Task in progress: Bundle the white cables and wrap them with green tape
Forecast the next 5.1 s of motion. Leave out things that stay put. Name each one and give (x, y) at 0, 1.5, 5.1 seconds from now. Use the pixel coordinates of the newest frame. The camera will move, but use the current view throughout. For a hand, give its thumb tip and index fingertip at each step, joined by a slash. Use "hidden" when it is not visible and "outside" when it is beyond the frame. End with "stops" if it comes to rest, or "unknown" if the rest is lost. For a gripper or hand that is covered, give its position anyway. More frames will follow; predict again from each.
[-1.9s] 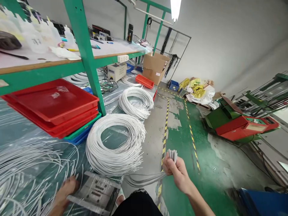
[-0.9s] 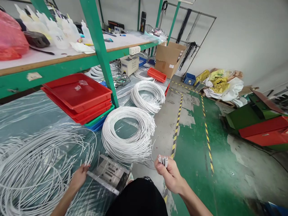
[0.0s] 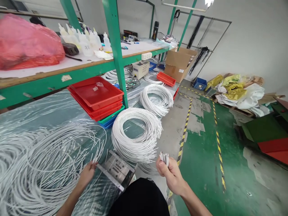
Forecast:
bundle of white cables: (164, 161) (117, 176) hidden
left hand: (97, 160)/(98, 163) (111, 160)/(117, 162) (102, 155)/(100, 158)
right hand: (159, 160)/(163, 173) (113, 164)/(116, 176) unknown

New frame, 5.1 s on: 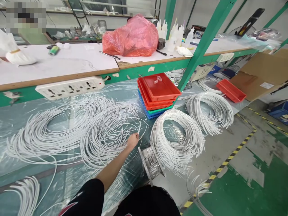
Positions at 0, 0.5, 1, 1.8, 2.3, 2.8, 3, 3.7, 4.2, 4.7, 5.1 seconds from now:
bundle of white cables: hidden hidden (226, 193) (176, 165) (183, 163) (178, 163) (182, 160) (178, 166) (176, 164) (176, 163) (169, 164)
few loose white cables: (137, 134) (139, 138) (140, 138) (161, 160) (162, 163) (161, 161) (163, 161) (160, 162) (159, 162) (158, 162) (156, 157)
left hand: (141, 136)/(139, 137) (142, 140)/(140, 139) (140, 139)/(141, 142) (164, 165)/(163, 178) (162, 170)/(159, 183) (163, 166)/(164, 163) (163, 166)/(159, 169) (163, 166)/(162, 177) (164, 166)/(159, 183) (162, 166)/(156, 182) (158, 160)/(161, 158)

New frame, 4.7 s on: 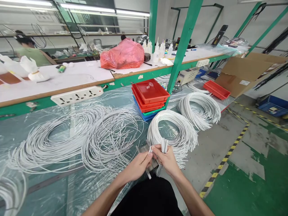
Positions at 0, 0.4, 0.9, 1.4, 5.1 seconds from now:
bundle of white cables: (164, 148) (159, 150) (156, 151) (166, 140) (251, 178)
left hand: (153, 152)/(149, 166) (150, 148)/(154, 148) (152, 154)/(150, 136) (153, 154)/(152, 160) (145, 152)/(148, 160)
right hand: (153, 146)/(150, 150) (151, 144)/(149, 147) (152, 141)/(150, 149) (162, 136)/(163, 146) (230, 168)/(227, 179)

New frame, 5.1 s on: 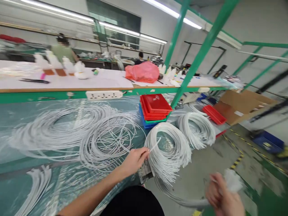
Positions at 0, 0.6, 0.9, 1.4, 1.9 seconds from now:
bundle of white cables: (230, 184) (187, 174) (182, 173) (183, 168) (183, 161)
few loose white cables: (153, 147) (176, 166) (173, 163) (173, 159) (175, 165)
left hand: (148, 151)/(149, 159) (175, 166)/(181, 167) (175, 164)/(178, 161) (169, 162)/(172, 158) (170, 171)/(167, 180)
right hand: (215, 173)/(213, 185) (177, 168)/(178, 179) (173, 169)/(174, 177) (175, 162)/(172, 167) (182, 154)/(172, 159)

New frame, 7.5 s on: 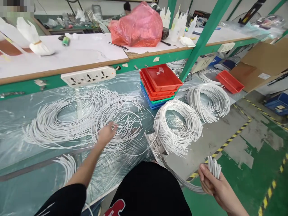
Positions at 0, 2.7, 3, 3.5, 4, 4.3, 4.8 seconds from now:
bundle of white cables: (214, 170) (218, 179) (218, 179) stops
right hand: (201, 163)/(203, 180) (204, 170)/(210, 189) (204, 170)/(210, 191) (202, 169)/(208, 188) stops

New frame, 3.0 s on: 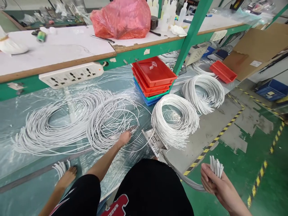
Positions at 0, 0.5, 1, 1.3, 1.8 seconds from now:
left hand: (131, 133)/(131, 135) (132, 131)/(132, 133) (135, 132)/(133, 132) (135, 132)/(132, 132) (136, 130)/(134, 129)

